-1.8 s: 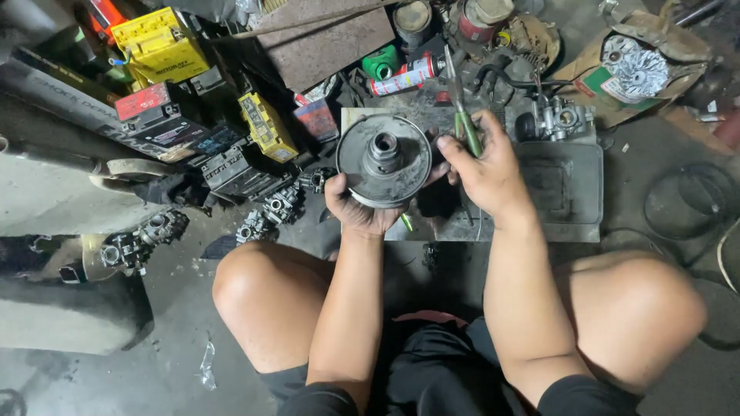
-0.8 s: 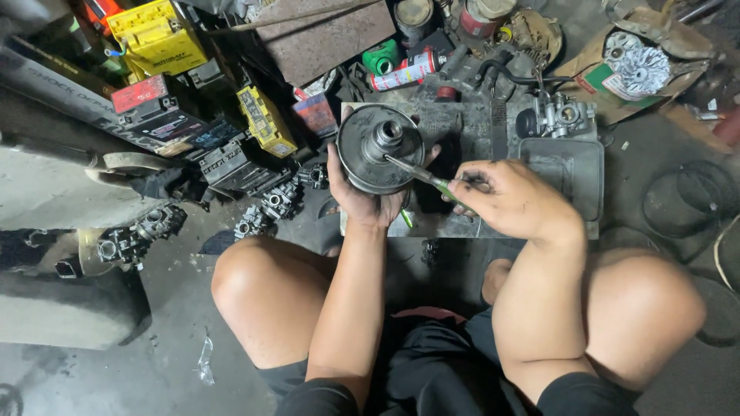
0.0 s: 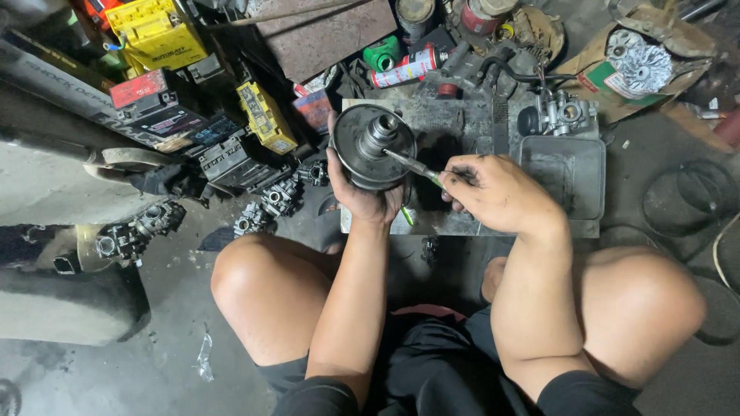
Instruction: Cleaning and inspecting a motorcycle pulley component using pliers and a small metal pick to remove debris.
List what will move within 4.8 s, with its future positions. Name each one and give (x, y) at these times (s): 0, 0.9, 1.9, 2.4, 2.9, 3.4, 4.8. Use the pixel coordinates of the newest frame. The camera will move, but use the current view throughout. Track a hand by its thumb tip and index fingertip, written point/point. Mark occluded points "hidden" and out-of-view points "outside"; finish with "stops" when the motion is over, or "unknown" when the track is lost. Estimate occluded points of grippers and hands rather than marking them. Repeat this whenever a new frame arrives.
green-handled pliers: (425, 172) (441, 175) (439, 176) (445, 137) (441, 112) (471, 87) (462, 139)
metal pulley half with shaft: (373, 162) (351, 154) (346, 153) (354, 151) (377, 156) (388, 153) (388, 155)
metal pulley half with center bore: (373, 142) (351, 145) (344, 143) (355, 146) (380, 147) (395, 145) (391, 141)
left hand: (327, 149)/(326, 118) (304, 148)/(340, 118) (301, 134)/(347, 104) (298, 135)/(352, 104) (322, 139)/(351, 106) (337, 136)/(362, 102) (332, 129)/(398, 112)
right hand: (447, 172)/(448, 197) (470, 174)/(469, 195) (430, 157)/(432, 171) (458, 135)/(451, 151) (426, 152)/(441, 153) (438, 139)/(462, 126) (493, 137)/(486, 165)

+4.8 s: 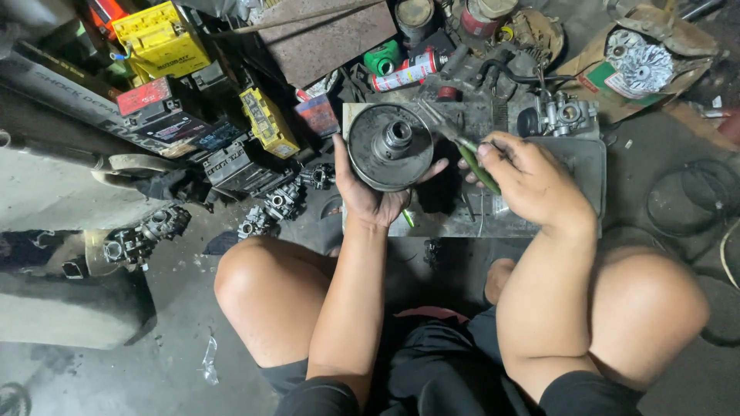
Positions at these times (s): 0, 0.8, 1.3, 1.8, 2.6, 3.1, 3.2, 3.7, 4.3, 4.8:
green-handled pliers: (459, 141) (437, 175) (436, 173) (430, 170) (433, 158) (436, 171) (436, 164) (471, 136) (470, 131) hidden
metal pulley half with shaft: (387, 158) (387, 164) (386, 165) (381, 164) (335, 161) (338, 159) (338, 159) (354, 153) (378, 156) (390, 161)
metal pulley half with center bore: (390, 144) (388, 140) (387, 140) (379, 139) (334, 142) (337, 142) (337, 142) (354, 143) (378, 155) (406, 160)
left hand: (332, 133)/(396, 115) (345, 140)/(383, 121) (346, 138)/(371, 118) (339, 140)/(349, 118) (290, 154)/(324, 122) (291, 152)/(331, 124) (292, 152)/(330, 123) (302, 150)/(344, 123) (323, 147)/(368, 117) (360, 147)/(386, 113)
right hand: (490, 139)/(484, 167) (465, 174)/(466, 200) (460, 170)/(461, 198) (457, 170)/(449, 192) (442, 151)/(440, 174) (431, 157)/(430, 168) (433, 157)/(436, 164) (471, 149)/(485, 141) (469, 135)/(478, 117) (415, 182)/(438, 103)

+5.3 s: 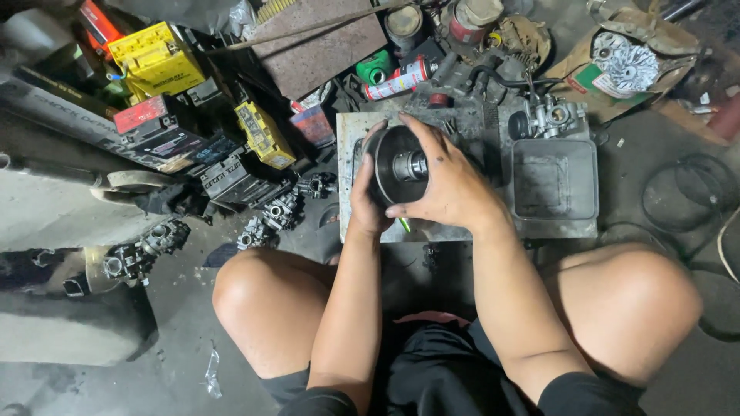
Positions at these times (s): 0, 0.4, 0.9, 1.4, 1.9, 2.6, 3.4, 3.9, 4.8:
metal pulley half with shaft: (377, 165) (372, 161) (370, 162) (372, 161) (369, 158) (369, 156) (370, 164) (335, 158) (353, 174)
metal pulley half with center bore: (400, 165) (404, 164) (404, 165) (414, 164) (415, 162) (422, 158) (421, 167) (489, 135) (466, 170)
left hand: (363, 154)/(377, 123) (377, 151)/(380, 120) (377, 153)/(374, 119) (378, 150)/(374, 114) (377, 155)/(366, 114) (388, 163)/(363, 110) (376, 144)/(370, 122) (301, 148)/(326, 115) (297, 170)/(343, 118)
right hand: (391, 216)/(405, 115) (389, 211)/(391, 117) (387, 210)/(391, 121) (399, 212)/(400, 122) (394, 207)/(403, 119) (402, 207)/(410, 117) (408, 212)/(405, 128) (500, 151)/(487, 85) (488, 155)/(449, 104)

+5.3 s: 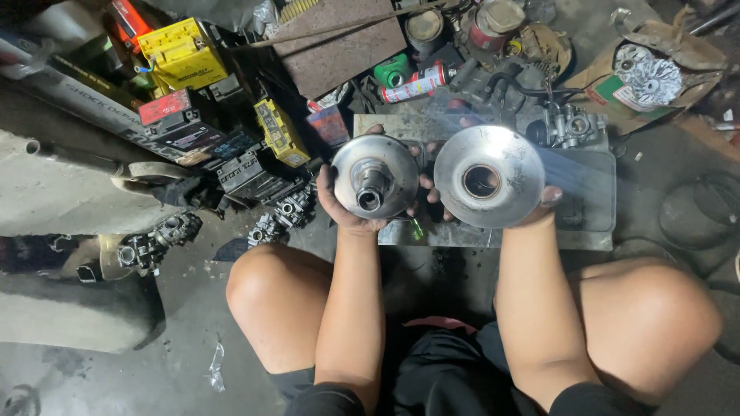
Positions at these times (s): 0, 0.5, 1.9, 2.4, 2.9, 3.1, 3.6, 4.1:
metal pulley half with shaft: (375, 177) (372, 171) (348, 163) (353, 161) (361, 161) (362, 157) (410, 162) (455, 160)
metal pulley half with center bore: (489, 177) (500, 164) (455, 101) (437, 122) (436, 126) (433, 123) (442, 128) (442, 128)
left hand: (318, 166)/(364, 118) (316, 163)/(363, 116) (303, 158)/(346, 120) (306, 156)/(348, 121) (318, 153)/(357, 119) (339, 147)/(341, 121) (441, 180)/(398, 117) (444, 196)/(419, 118)
right hand: (525, 153)/(473, 112) (539, 149)/(479, 118) (421, 119)/(465, 81) (432, 155)/(424, 104) (443, 152)/(438, 113) (425, 137)/(433, 109) (420, 162)/(420, 149) (431, 161)/(434, 146)

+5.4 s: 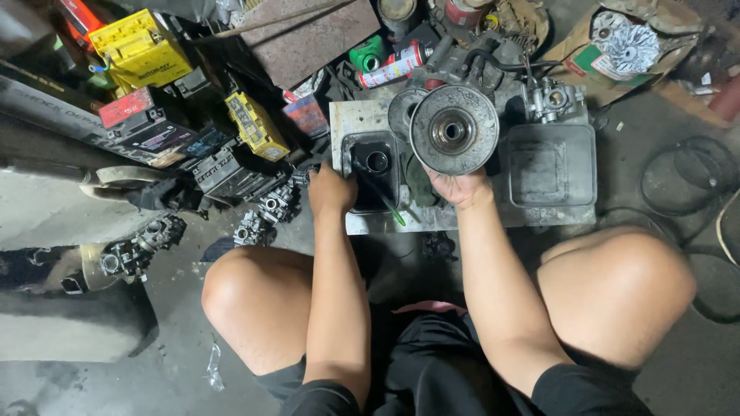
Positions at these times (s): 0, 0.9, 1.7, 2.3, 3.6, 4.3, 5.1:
metal pulley half with shaft: (454, 129) (378, 146) (349, 156) (313, 153) (339, 153) (365, 148) (422, 151)
left hand: (351, 175)/(333, 161) (349, 135)/(373, 125) (283, 150)/(348, 121) (253, 165)/(300, 113) (281, 150)/(331, 123) (394, 170)/(334, 101) (455, 191)/(396, 158)
right hand: (432, 147)/(429, 133) (404, 139)/(409, 122) (398, 139)/(397, 125) (392, 209)/(409, 203) (394, 171)/(404, 161) (412, 136)/(400, 138) (428, 133)/(414, 135)

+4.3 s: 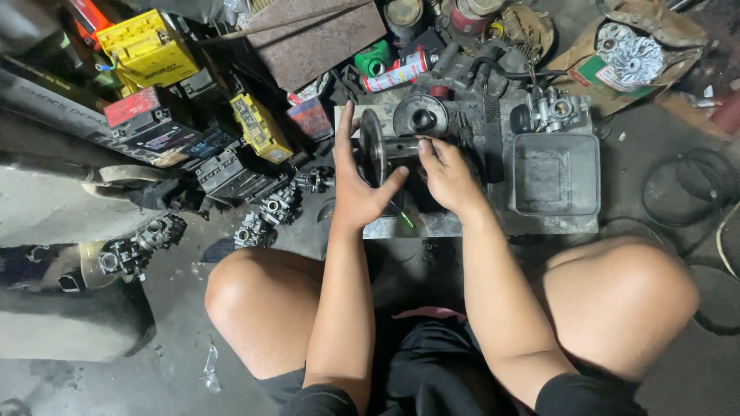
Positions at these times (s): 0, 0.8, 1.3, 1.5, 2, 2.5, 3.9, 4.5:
metal pulley half with shaft: (373, 149) (432, 154) (427, 152) (421, 150) (392, 153) (363, 160) (342, 156) (324, 159)
black cylindrical collar: hidden hidden hidden hidden hidden hidden (396, 163) (382, 150)
left hand: (403, 172)/(345, 102) (465, 195)/(410, 159) (460, 189)/(403, 144) (454, 184)/(387, 129) (427, 193)/(363, 114) (307, 150)/(362, 129) (284, 160)/(351, 120) (264, 168)/(333, 126)
right hand: (420, 138)/(408, 140) (436, 136)/(422, 137) (438, 132)/(423, 134) (440, 129)/(426, 131) (445, 131)/(430, 126) (431, 143)/(416, 133) (397, 173)/(396, 168) (399, 160)/(394, 145)

